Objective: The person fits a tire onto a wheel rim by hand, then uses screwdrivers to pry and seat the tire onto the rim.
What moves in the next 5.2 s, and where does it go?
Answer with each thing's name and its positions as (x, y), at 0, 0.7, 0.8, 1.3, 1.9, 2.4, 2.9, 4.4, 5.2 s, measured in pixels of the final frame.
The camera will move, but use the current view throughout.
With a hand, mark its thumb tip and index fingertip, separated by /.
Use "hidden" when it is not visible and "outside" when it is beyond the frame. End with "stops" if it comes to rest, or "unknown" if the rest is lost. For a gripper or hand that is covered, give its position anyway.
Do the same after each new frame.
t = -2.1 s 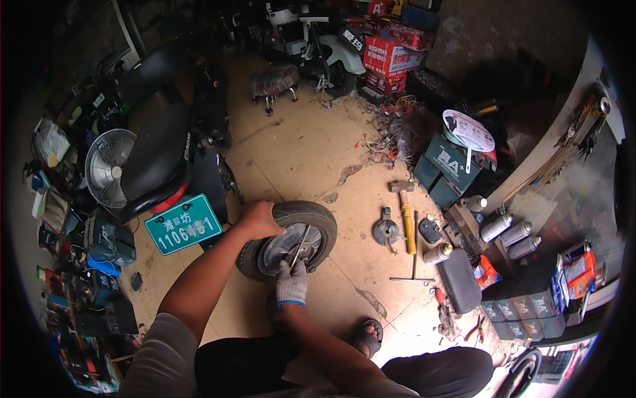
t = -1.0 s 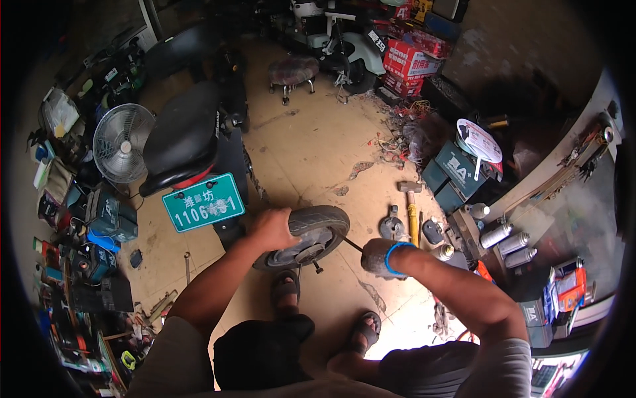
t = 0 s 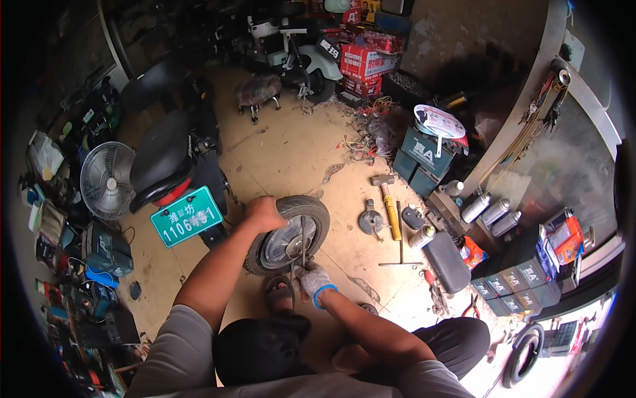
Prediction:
long dark-handled screwdriver: (304, 251) (318, 245) (329, 244) (355, 237) hidden hidden hidden hidden (329, 223)
left hand: (286, 224)/(273, 207) (286, 225)/(272, 212) (288, 228)/(276, 214) (301, 236)/(288, 210) (269, 246)/(258, 219) (264, 230)/(261, 209) (265, 228)/(259, 204) (266, 233)/(256, 208) (285, 224)/(275, 210)
right hand: (295, 267)/(295, 270) (317, 256)/(320, 255) (333, 255)/(334, 251) (367, 243)/(365, 239) (356, 241)/(354, 239) (347, 240)/(348, 239) (340, 241)/(341, 240) (327, 240)/(325, 236) (343, 227)/(344, 226)

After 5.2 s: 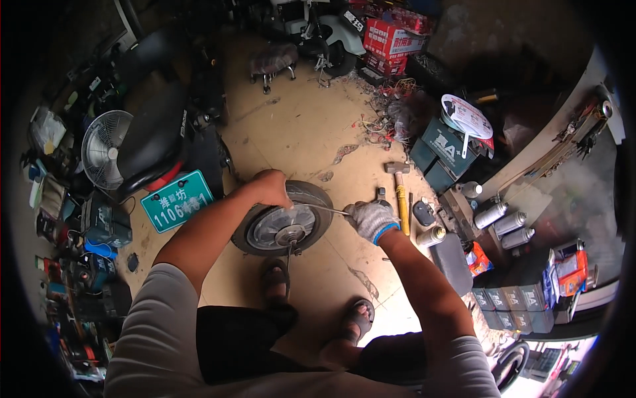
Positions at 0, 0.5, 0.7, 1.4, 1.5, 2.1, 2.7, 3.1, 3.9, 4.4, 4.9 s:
long dark-handled screwdriver: (336, 211) (310, 264) (298, 263) (269, 252) (263, 249) (292, 252) (296, 245) (313, 262) (320, 250) (322, 248) (327, 250)
left hand: (288, 209)/(279, 191) (286, 196)/(276, 184) (282, 195)/(272, 180) (287, 197)/(272, 183) (286, 198)/(273, 181) (281, 194)/(270, 179) (283, 193)/(271, 180) (280, 192)/(272, 184) (280, 189)/(269, 180) stops
right hand: (350, 217)/(352, 216) (299, 272)/(298, 273) (286, 271)/(282, 271) (264, 247)/(260, 250) (260, 243)/(255, 246) (273, 260)/(272, 264) (277, 253)/(279, 254) (307, 273)/(314, 265) (329, 262)/(330, 258) (331, 257)/(334, 252) (283, 267)/(287, 264)

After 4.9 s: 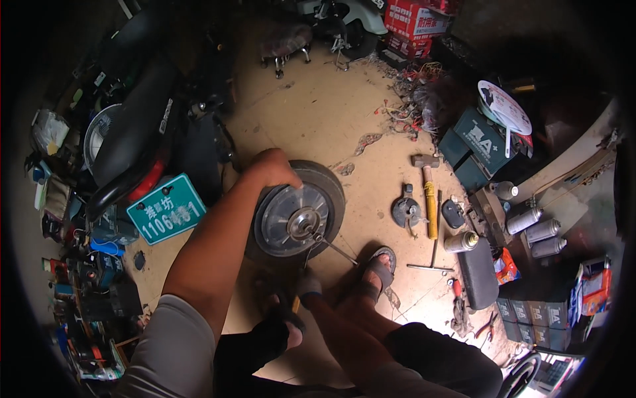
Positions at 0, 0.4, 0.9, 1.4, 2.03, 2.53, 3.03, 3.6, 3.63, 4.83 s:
long yellow-handled screwdriver: (299, 293) (319, 287) (319, 304) (320, 317) (320, 317) (320, 317) (320, 317) (320, 317) (320, 317) (340, 244)
left hand: (296, 187)/(283, 173) (299, 185)/(284, 172) (295, 184)/(276, 173) (296, 183)/(274, 173) (283, 193)/(264, 191) (266, 240)/(255, 225) (270, 235)/(251, 220) (265, 234)/(257, 219) (266, 234)/(259, 219) (280, 233)/(261, 224)
right hand: (296, 269)/(301, 265) (308, 278)/(316, 273) (290, 267)/(290, 259) (304, 263)/(288, 252) (309, 263)/(288, 250) (313, 260)/(291, 248) (305, 253)/(284, 248) (298, 254)/(284, 245) (299, 254)/(284, 245) (325, 259)/(326, 254)

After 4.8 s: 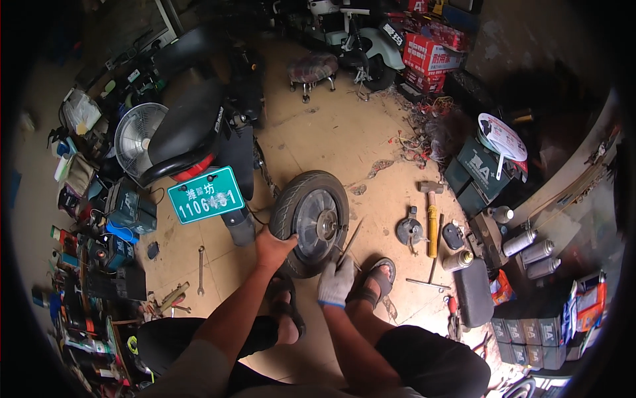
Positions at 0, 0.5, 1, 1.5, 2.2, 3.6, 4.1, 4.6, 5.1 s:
long yellow-handled screwdriver: (347, 249) (283, 170) (315, 152) (368, 216) (339, 237) (323, 231) (356, 231) (368, 224) (375, 241)
left hand: (295, 236)/(279, 227) (302, 241)/(286, 227) (311, 206)/(295, 192) (303, 210)/(287, 193) (298, 208)/(283, 193) (296, 212)/(281, 196) (304, 223)/(289, 205) (311, 236)/(293, 207) (304, 241)/(285, 209)
right hand: (333, 262)/(334, 258) (292, 175)/(294, 176) (320, 162)/(321, 160) (351, 216)/(345, 215) (319, 248)/(319, 240) (319, 241)/(318, 238) (363, 252)/(360, 233) (388, 236)/(384, 228) (390, 263)/(385, 242)

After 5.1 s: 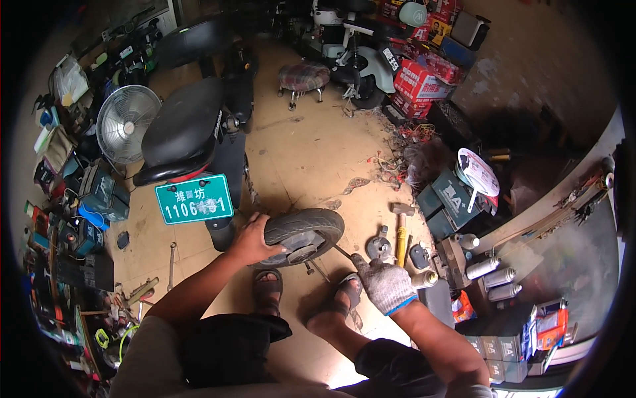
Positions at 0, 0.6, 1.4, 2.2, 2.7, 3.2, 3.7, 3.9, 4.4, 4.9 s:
long yellow-handled screwdriver: (351, 258) (356, 249) (363, 235) (370, 225) (362, 235) (343, 236) (341, 243) (339, 236) (339, 240) (325, 252)
left hand: (281, 250)/(265, 217) (275, 255)/(260, 221) (277, 247)/(271, 219) (278, 262)/(263, 236) (289, 250)/(270, 218) (285, 234)/(273, 217) (274, 244)/(257, 226) (273, 245)/(256, 223) (297, 228)/(283, 210) (292, 223)/(281, 208)
right hand: (363, 278)/(359, 259) (368, 268)/(364, 249) (378, 250)/(371, 237) (390, 244)/(383, 229) (376, 252)/(371, 240) (360, 257)/(356, 246) (359, 263)/(355, 249) (360, 260)/(355, 246) (360, 256)/(353, 240) (331, 268)/(333, 264)

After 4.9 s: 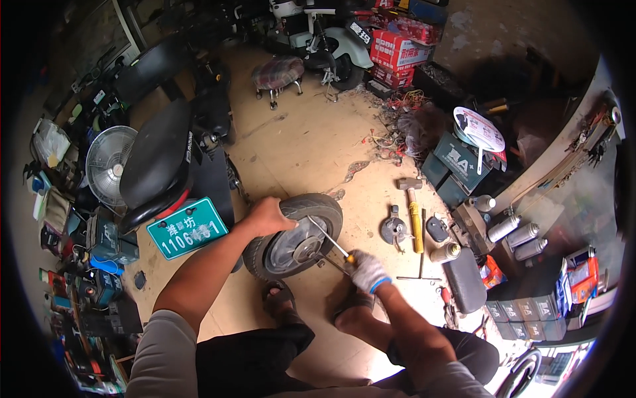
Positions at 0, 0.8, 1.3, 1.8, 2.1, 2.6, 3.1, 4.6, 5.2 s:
scooter wheel with black tire: (294, 237) (295, 234) (295, 232) (293, 237) (291, 239) (294, 239) (306, 241) (301, 230) (293, 232)
long yellow-handled screwdriver: (338, 247) (298, 248) (300, 244) (315, 248) (329, 247) (345, 230) (357, 235) (329, 246) (339, 235)
left hand: (296, 226)/(281, 213) (297, 219)/(281, 208) (297, 215)/(281, 205) (291, 222)/(274, 208) (288, 226)/(271, 211) (296, 227)/(275, 213) (312, 246)/(296, 226) (310, 215)/(290, 200) (295, 219)/(278, 207)
right hand: (348, 263)/(349, 257) (288, 257)/(295, 256) (292, 250)/(298, 248) (308, 267)/(318, 249) (329, 267)/(331, 247) (368, 262)/(354, 247) (376, 229)/(374, 223) (320, 255)/(325, 243) (339, 255)/(343, 236)

